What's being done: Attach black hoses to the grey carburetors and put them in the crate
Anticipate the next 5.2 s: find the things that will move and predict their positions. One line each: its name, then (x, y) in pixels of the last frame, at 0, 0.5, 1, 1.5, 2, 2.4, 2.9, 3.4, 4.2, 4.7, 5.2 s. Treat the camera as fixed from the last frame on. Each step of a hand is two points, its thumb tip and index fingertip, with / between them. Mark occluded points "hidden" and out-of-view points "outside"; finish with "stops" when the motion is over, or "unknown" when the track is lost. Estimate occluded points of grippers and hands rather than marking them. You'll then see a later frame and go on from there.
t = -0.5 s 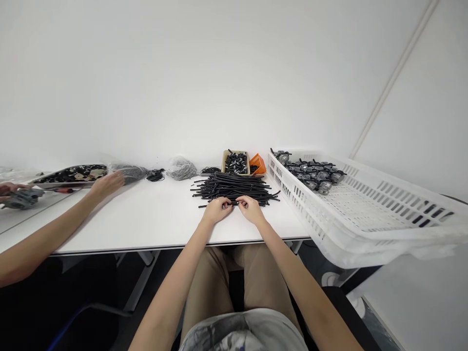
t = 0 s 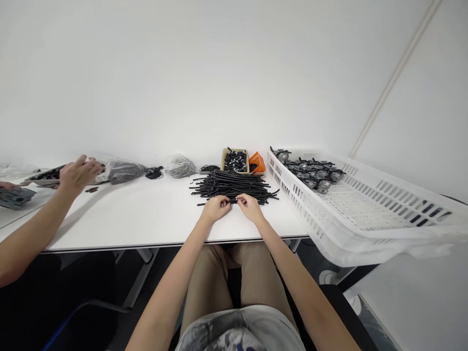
right hand: (240, 200)/(236, 199) (239, 200)/(239, 203) (239, 200)/(242, 206) (237, 202)/(236, 202) (237, 201)/(240, 207) (237, 200)/(241, 208) (237, 201)/(239, 207) (238, 202)/(237, 203) stops

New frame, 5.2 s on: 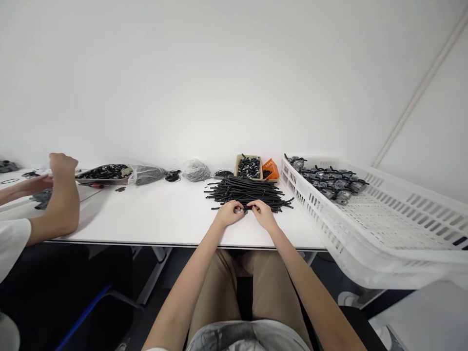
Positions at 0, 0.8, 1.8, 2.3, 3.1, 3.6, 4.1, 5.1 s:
right hand: (255, 207)/(247, 206) (251, 208)/(247, 207) (251, 207)/(248, 206) (249, 207)/(251, 210) (249, 207)/(251, 212) (251, 206)/(253, 213) (251, 205)/(255, 213) (253, 206)/(250, 208)

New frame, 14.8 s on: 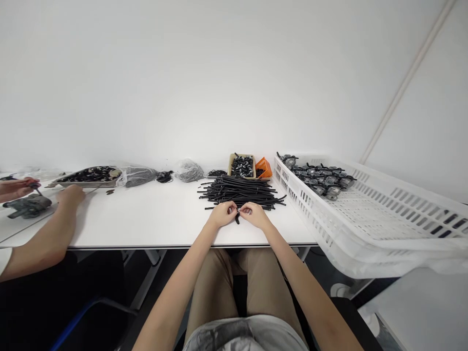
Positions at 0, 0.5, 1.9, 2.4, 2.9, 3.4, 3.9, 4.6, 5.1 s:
left hand: (235, 210)/(237, 210) (234, 211)/(237, 210) (235, 213)/(238, 210) (233, 212)/(238, 208) (235, 211)/(236, 208) (236, 209)/(236, 210) (235, 206)/(235, 210) (233, 202)/(234, 205) (231, 201)/(234, 200)

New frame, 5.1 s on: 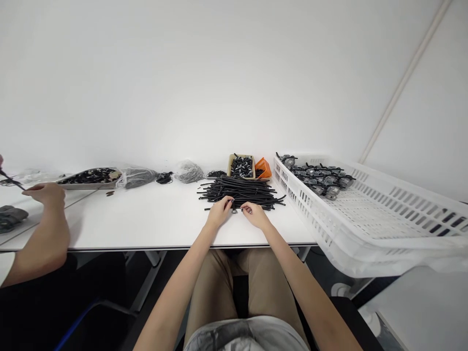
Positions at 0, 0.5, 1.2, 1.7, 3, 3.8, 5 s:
left hand: (231, 202)/(234, 201) (232, 205)/(234, 201) (236, 214)/(237, 201) (238, 212)/(236, 200) (237, 212)/(238, 203) (240, 215)/(243, 204) (237, 209)/(235, 209)

